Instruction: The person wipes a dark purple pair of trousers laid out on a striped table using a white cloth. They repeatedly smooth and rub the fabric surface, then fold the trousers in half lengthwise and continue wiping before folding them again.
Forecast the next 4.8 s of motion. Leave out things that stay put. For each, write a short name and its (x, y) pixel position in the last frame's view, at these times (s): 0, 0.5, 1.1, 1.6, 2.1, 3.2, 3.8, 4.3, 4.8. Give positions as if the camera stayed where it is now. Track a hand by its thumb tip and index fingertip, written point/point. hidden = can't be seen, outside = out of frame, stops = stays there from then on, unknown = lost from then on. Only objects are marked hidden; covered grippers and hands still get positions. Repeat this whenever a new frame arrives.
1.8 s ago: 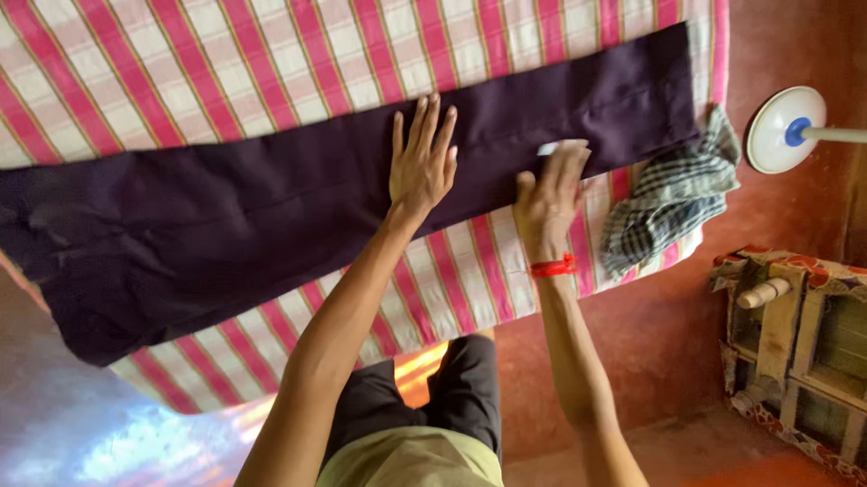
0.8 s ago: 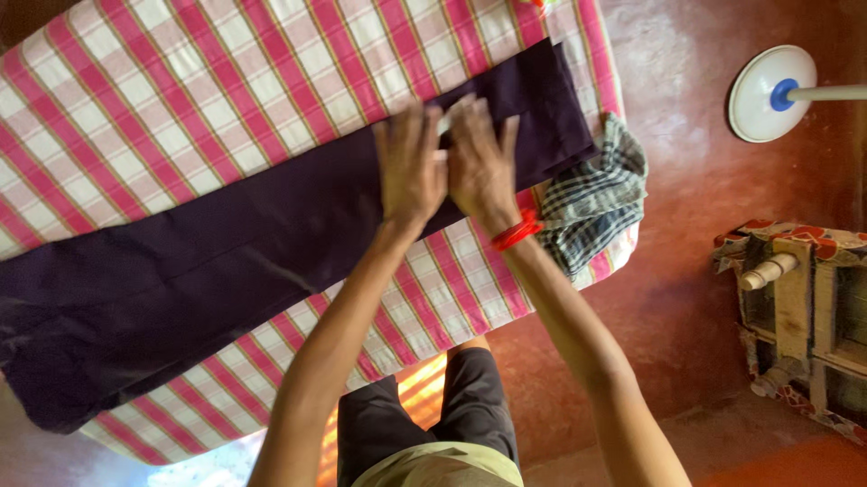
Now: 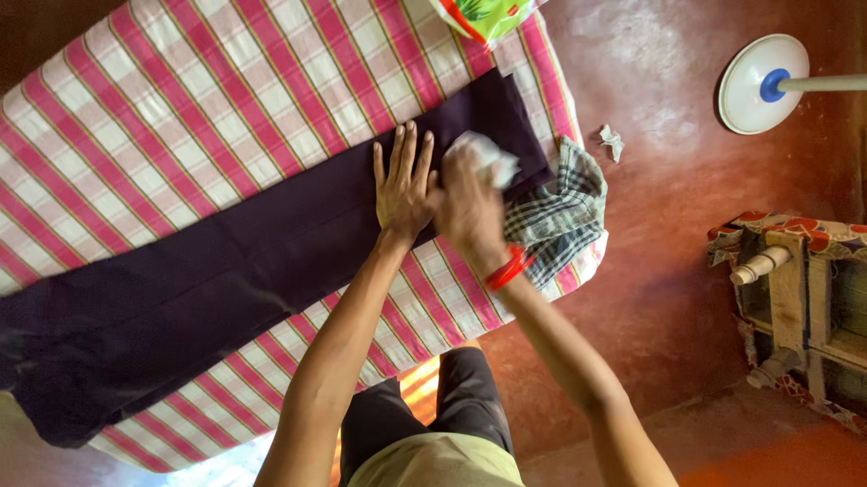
dark purple trousers: (264, 257) (264, 257) (264, 257) (264, 257) (264, 257) (264, 257) (259, 229) (254, 238) (254, 230)
small white cloth: (482, 160) (461, 194) (453, 185) (339, 233) (205, 306) (349, 271) (490, 173) (502, 173) (489, 188)
left hand: (434, 172)/(428, 132) (428, 173)/(422, 137) (259, 275)/(224, 257) (203, 318)/(168, 303) (177, 345)/(143, 334) (116, 374)/(120, 365) (92, 364)/(122, 343) (81, 367)/(104, 345) (69, 386)/(76, 381)
right hand: (451, 182)/(472, 141) (421, 224)/(442, 181) (408, 206)/(436, 168) (316, 263)/(321, 229) (193, 335)/(194, 296) (358, 274)/(351, 263) (502, 143)/(525, 161) (518, 146)/(529, 157) (497, 162)/(505, 166)

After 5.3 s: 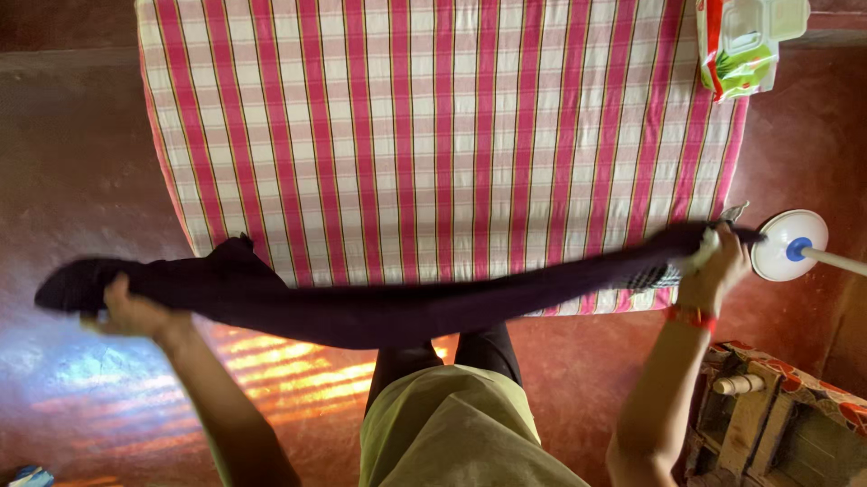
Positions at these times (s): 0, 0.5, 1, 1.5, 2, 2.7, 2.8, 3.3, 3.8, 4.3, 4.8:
dark purple trousers: (400, 314) (425, 160) (419, 155) (419, 153) (401, 272) (427, 162) (423, 165) (427, 166) (435, 156) stops
small white cloth: (702, 250) (667, 201) (667, 203) (685, 211) (750, 237) (679, 192) (682, 189) (661, 195) (393, 248) (375, 137) (338, 114)
left hand: (126, 275)/(81, 294) (257, 162)/(217, 151) (237, 218)/(198, 252) (199, 213)/(182, 219) (83, 253)/(87, 249) (195, 165)/(175, 180) (189, 165)/(167, 180) (301, 206)/(247, 189) (288, 234)/(232, 216) (327, 180)/(298, 148) (329, 169)/(304, 135)
right hand: (729, 228)/(722, 233) (686, 164)/(700, 176) (680, 174)/(689, 182) (707, 180)/(709, 184) (747, 189)/(742, 188) (685, 163)/(714, 160) (689, 158)/(716, 160) (637, 171)/(655, 169) (398, 245)/(389, 228) (381, 156)/(382, 137) (341, 146)/(336, 114)

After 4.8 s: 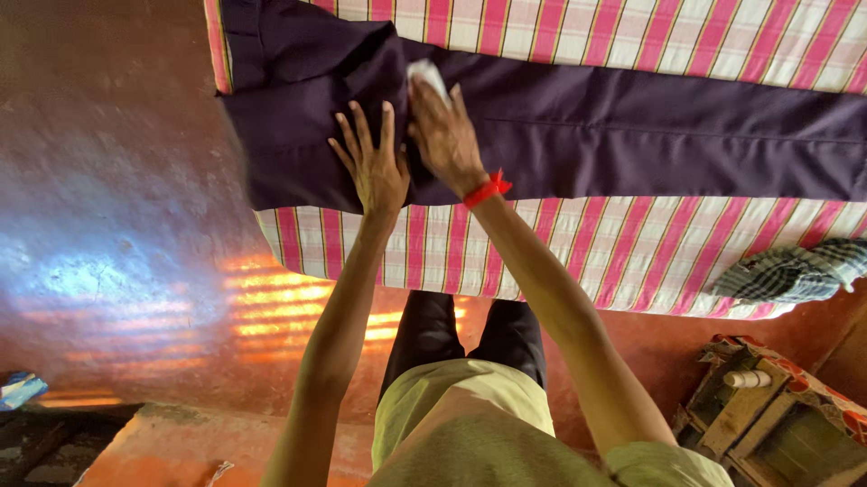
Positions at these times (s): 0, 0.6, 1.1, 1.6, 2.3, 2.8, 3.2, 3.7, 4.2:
small white cloth: (425, 81) (571, 118) (564, 111) (609, 131) (782, 106) outside (785, 170) (582, 178) (437, 124)
left hand: (402, 145)/(383, 104) (447, 146)/(463, 106) (485, 138)/(474, 99) (530, 141)/(531, 100) (682, 148)/(700, 102) (692, 147)/(700, 101) (688, 151)/(693, 106) (496, 199)/(500, 167) (346, 222)/(324, 220)
right hand: (422, 121)/(423, 81) (520, 140)/(547, 110) (525, 154)/(549, 119) (578, 161)/(595, 136) (742, 141)/(749, 120) (828, 131)/outside (729, 193)/(781, 168) (549, 211)/(573, 178) (423, 179)/(427, 137)

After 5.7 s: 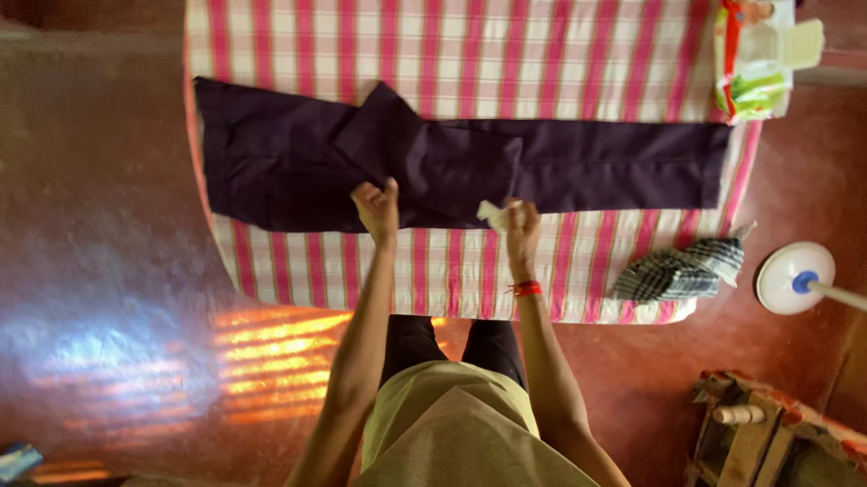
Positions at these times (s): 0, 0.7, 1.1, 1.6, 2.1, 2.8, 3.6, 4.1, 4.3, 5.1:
dark purple trousers: (447, 169) (451, 176) (444, 174) (444, 174) (444, 174) (444, 174) (444, 174) (444, 174) (444, 174) (397, 170)
small white cloth: (493, 215) (626, 215) (701, 215) (276, 186) (341, 99) (383, 184) (536, 299) (581, 274) (548, 277) (548, 277)
black and white checkered cloth: (680, 271) (680, 271) (680, 271) (680, 271) (680, 271) (680, 271) (680, 271) (692, 272) (671, 282) (549, 355)
left hand: (391, 182)/(375, 188) (679, 225)/(699, 197) (483, 240)/(489, 220) (303, 207)/(264, 188) (300, 206)/(260, 184) (307, 221)/(285, 196) (520, 284)/(525, 258) (558, 292)/(571, 259) (529, 284)/(528, 249) (220, 222)/(215, 226)
right hand: (511, 201)/(507, 199) (694, 170)/(690, 167) (719, 208)/(731, 206) (326, 203)/(312, 188) (380, 127)/(371, 106) (393, 212)/(374, 189) (532, 283)/(531, 269) (629, 281)/(640, 261) (615, 279)/(615, 265) (406, 256)/(404, 247)

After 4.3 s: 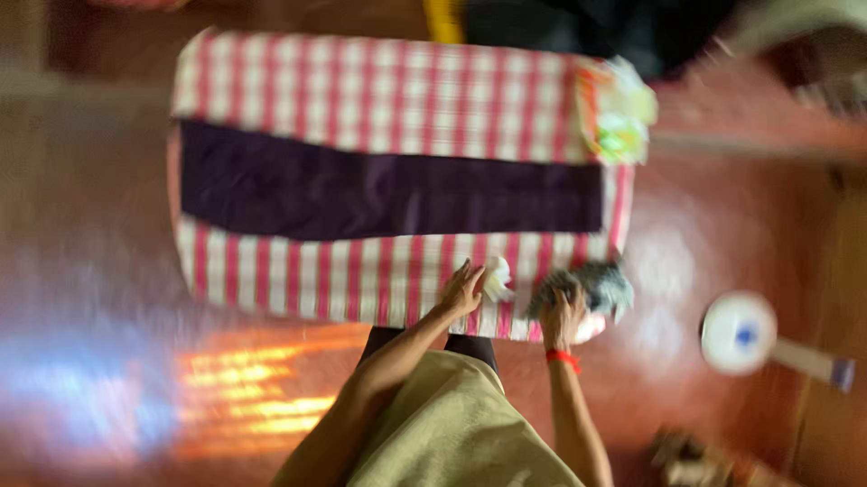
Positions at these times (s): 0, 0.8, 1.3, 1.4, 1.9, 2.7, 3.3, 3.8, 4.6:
dark purple trousers: (386, 193) (373, 180) (376, 187) (374, 184) (415, 184) (390, 239) (398, 237) (408, 203) (485, 219)
black and white checkered cloth: (585, 289) (439, 278) (439, 278) (439, 278) (439, 278) (439, 278) (439, 278) hidden hidden
left hand: (479, 296)/(481, 264) (223, 195)/(219, 201) (275, 207)/(267, 200) (280, 216)/(274, 210) (235, 208)/(272, 216) (218, 201)/(226, 177) (225, 162)/(270, 151) (266, 104)/(296, 154) (539, 164)/(578, 160)
right hand: (549, 296)/(551, 283) (371, 249)/(372, 240) (254, 221)/(292, 188) (238, 217)/(266, 181) (251, 232)/(259, 230) (202, 241)/(231, 224) (282, 206)/(307, 180) (249, 220)/(328, 185) (464, 273)/(473, 285)

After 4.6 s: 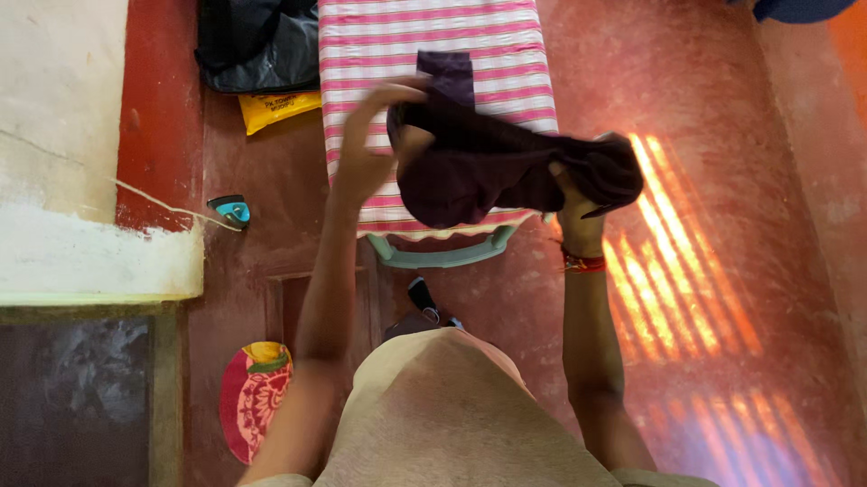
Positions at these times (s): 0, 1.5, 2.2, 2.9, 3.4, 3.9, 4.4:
dark purple trousers: (494, 160) (558, 169) (595, 163) (562, 173) (549, 165) (549, 136) (563, 121)
left hand: (420, 136)/(409, 100) (446, 346)/(452, 340) (522, 249)/(512, 238) (512, 282)/(498, 277) (516, 234)/(514, 233) (507, 240)/(496, 239) (523, 260)/(514, 257)

